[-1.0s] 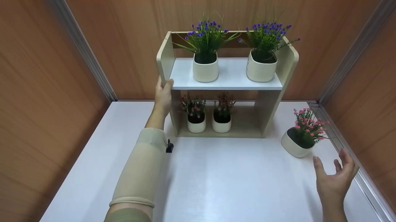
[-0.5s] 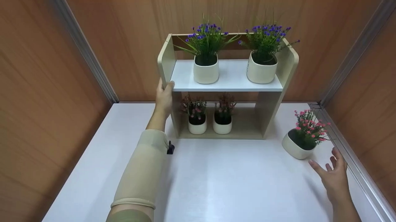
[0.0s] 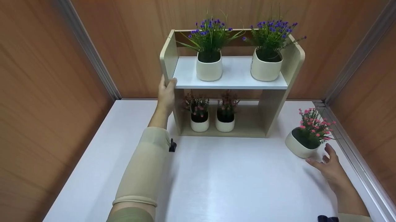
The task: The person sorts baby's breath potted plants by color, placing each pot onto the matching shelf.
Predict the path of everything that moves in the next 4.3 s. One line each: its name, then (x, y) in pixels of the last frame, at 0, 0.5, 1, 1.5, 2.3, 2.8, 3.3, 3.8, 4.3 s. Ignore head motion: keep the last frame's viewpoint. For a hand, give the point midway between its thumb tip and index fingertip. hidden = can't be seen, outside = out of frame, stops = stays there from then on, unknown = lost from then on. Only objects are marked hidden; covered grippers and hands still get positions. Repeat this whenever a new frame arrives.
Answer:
white pot of pink baby's breath: (306, 137) (305, 137) (306, 138) (297, 136) (262, 131) (253, 125) (253, 118) (252, 113) (252, 113)
right hand: (316, 151) (308, 144) (308, 145) (297, 143) (264, 137) (254, 130) (251, 123) (250, 118) (251, 117)

